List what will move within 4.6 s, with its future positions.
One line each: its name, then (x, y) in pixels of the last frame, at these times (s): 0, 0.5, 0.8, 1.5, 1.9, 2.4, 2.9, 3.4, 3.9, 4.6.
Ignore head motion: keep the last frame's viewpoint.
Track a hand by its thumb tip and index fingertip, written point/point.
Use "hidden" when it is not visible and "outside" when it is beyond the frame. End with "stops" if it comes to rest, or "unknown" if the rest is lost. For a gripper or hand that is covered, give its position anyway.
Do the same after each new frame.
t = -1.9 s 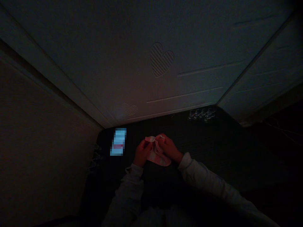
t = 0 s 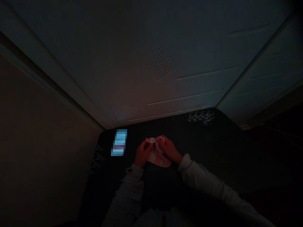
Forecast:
right hand: (159, 141)/(157, 142) (159, 141)/(157, 142) (160, 141)/(157, 142) (159, 141)/(157, 142) (160, 141)/(157, 142) (160, 141)/(157, 142) (160, 141)/(157, 143) (160, 140)/(157, 142) (160, 139)/(158, 141) (154, 147)/(155, 144)

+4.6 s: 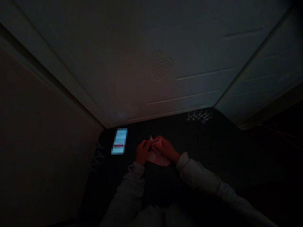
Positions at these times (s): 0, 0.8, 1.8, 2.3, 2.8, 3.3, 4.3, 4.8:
right hand: (154, 145)/(154, 142) (158, 138)/(157, 141) (156, 141)/(157, 137) (159, 138)/(157, 139) stops

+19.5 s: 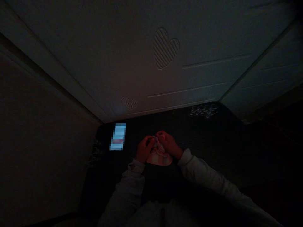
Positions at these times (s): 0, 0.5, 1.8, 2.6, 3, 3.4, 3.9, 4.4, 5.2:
right hand: (158, 136)/(156, 137) (159, 136)/(156, 137) (159, 135)/(157, 137) (159, 134)/(158, 134) (160, 133)/(161, 128) (162, 131)/(159, 129) (158, 134)/(158, 128) (161, 131)/(159, 129) (162, 131)/(159, 132)

